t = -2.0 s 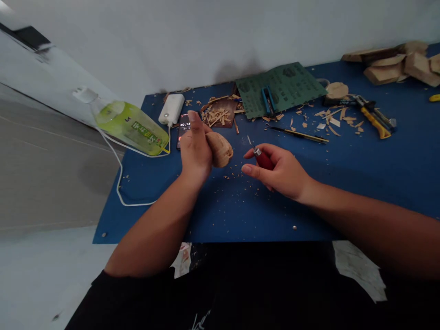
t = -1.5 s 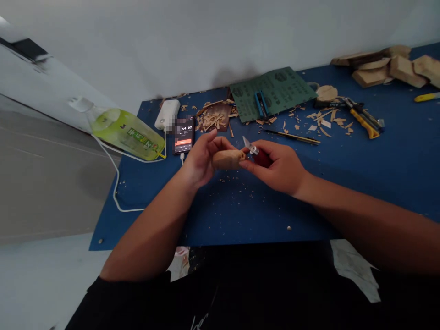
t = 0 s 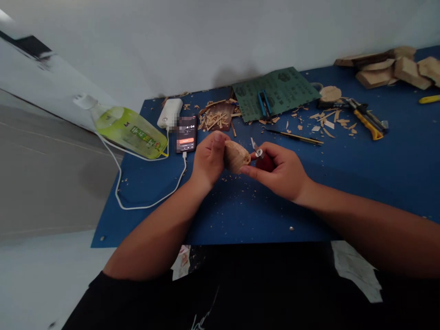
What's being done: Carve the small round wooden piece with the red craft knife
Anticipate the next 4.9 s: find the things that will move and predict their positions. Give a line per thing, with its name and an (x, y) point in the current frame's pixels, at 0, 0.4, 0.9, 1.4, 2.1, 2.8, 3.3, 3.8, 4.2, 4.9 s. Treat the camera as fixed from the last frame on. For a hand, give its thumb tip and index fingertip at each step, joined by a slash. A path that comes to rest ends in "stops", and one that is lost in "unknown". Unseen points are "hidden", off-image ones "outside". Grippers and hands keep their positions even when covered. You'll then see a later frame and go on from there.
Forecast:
small round wooden piece: (236, 157) (247, 142) (259, 134) (255, 138) (232, 153) (223, 150) (220, 150) (221, 152) (221, 150) (225, 153)
red craft knife: (263, 158) (282, 141) (291, 131) (286, 136) (260, 154) (261, 152) (258, 159) stops
left hand: (220, 131)/(229, 148) (241, 152)/(231, 127) (254, 224)/(290, 195) (252, 222)/(308, 171) (244, 174)/(233, 136) (234, 166)/(236, 135) (236, 157)/(239, 135) (235, 158)/(238, 135) (233, 153)/(237, 133) (226, 155)/(238, 140)
right hand: (239, 170)/(260, 167) (256, 145)/(267, 145) (273, 126)/(282, 137) (267, 132)/(276, 139) (242, 162)/(248, 160) (250, 154)/(251, 157) (249, 163)/(248, 167) (246, 167)/(246, 167) (248, 164)/(251, 164) (247, 161)/(260, 171)

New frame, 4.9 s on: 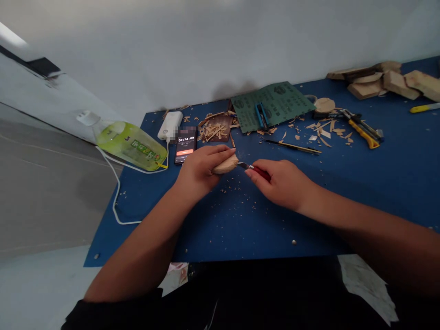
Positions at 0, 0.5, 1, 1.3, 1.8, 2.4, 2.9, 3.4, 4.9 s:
left hand: (226, 167)/(237, 151) (223, 167)/(238, 153) (227, 168)/(239, 154) (227, 170)/(239, 155) (228, 171)/(239, 157) (230, 173)/(239, 159) (233, 172)/(239, 158) (233, 169)/(236, 154) (230, 176)/(238, 163)
right hand: (247, 173)/(260, 182) (244, 171)/(253, 185) (244, 170)/(251, 186) (248, 176)/(257, 181) (248, 178)/(258, 181) (244, 178)/(251, 186) (243, 173)/(247, 185) (245, 171)/(246, 183) (246, 179)/(262, 188)

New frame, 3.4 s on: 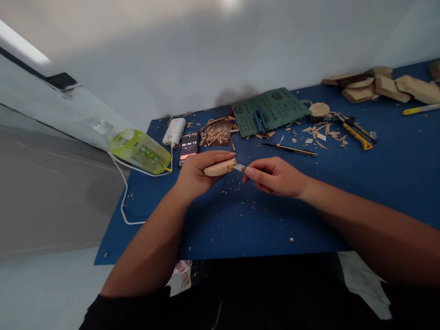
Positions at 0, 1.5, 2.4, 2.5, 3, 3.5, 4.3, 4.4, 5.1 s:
left hand: (233, 171)/(236, 157) (230, 178)/(238, 165) (234, 174)/(235, 160) (232, 174)/(234, 160) (232, 180)/(237, 167) (239, 182)/(239, 165) (230, 169)/(234, 156) stops
right hand: (243, 172)/(245, 184) (245, 180)/(261, 188) (243, 177)/(249, 187) (244, 177)/(254, 186) (243, 180)/(262, 189) (243, 176)/(249, 191) (246, 178)/(254, 181) stops

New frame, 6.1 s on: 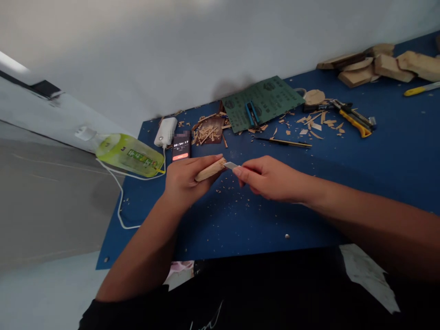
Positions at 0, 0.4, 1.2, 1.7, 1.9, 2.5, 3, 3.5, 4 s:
right hand: (232, 171)/(245, 186) (233, 175)/(249, 187) (232, 172)/(245, 186) (232, 164)/(240, 187) (231, 166)/(238, 188) (240, 176)/(252, 179) (235, 172)/(252, 184) (231, 165)/(241, 189) (238, 153)/(236, 176)

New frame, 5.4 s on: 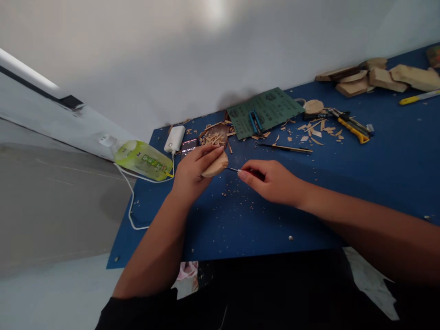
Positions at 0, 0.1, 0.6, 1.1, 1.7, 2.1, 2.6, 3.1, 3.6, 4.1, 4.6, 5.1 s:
small round wooden piece: (215, 164) (216, 162) (218, 167) (217, 169) (222, 169) (222, 165) (215, 159) (219, 163) (225, 166) (219, 159) stops
red craft knife: (249, 173) (249, 171) (250, 175) (248, 181) (251, 181) (250, 177) (250, 169) (249, 174) (252, 173) (251, 157) (249, 173) (248, 175)
left hand: (217, 167)/(224, 148) (218, 167)/(223, 144) (226, 176)/(221, 150) (228, 183)/(222, 156) (232, 181)/(227, 156) (234, 177)/(224, 153) (235, 167)/(215, 146) (235, 173)/(219, 148) (236, 175)/(225, 152) (239, 168)/(218, 147) (235, 172)/(221, 149) (228, 172)/(220, 147)
right hand: (238, 175)/(242, 181) (238, 173)/(243, 182) (239, 178)/(247, 184) (236, 187)/(253, 192) (237, 183)/(255, 194) (237, 178)/(253, 189) (237, 170)/(254, 181) (237, 176)/(256, 187) (238, 174)/(255, 187) (243, 154)/(253, 172) (235, 169)/(248, 185) (234, 173)/(249, 187)

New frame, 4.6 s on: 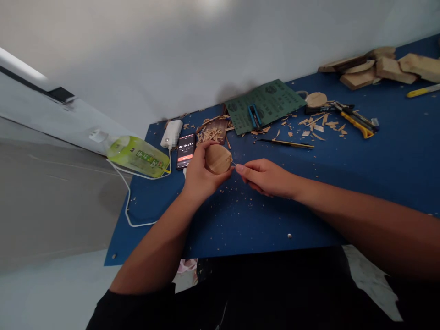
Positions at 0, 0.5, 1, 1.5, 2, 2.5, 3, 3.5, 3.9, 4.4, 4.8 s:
small round wooden piece: (219, 159) (217, 159) (217, 159) (210, 153) (203, 146) (219, 154) (224, 158) (222, 159) (223, 163) (208, 162) (208, 166)
red craft knife: (247, 170) (246, 172) (247, 165) (252, 156) (251, 155) (251, 158) (251, 155) (254, 161) (254, 162) (250, 165) (248, 169)
right hand: (232, 166)/(246, 183) (231, 170)/(247, 185) (234, 163)/(247, 180) (241, 150)/(251, 167) (242, 150)/(253, 169) (241, 151)/(252, 169) (243, 148)/(252, 167) (235, 172)/(241, 169) (236, 173)/(239, 171) (237, 174)/(248, 174) (236, 177)/(251, 181)

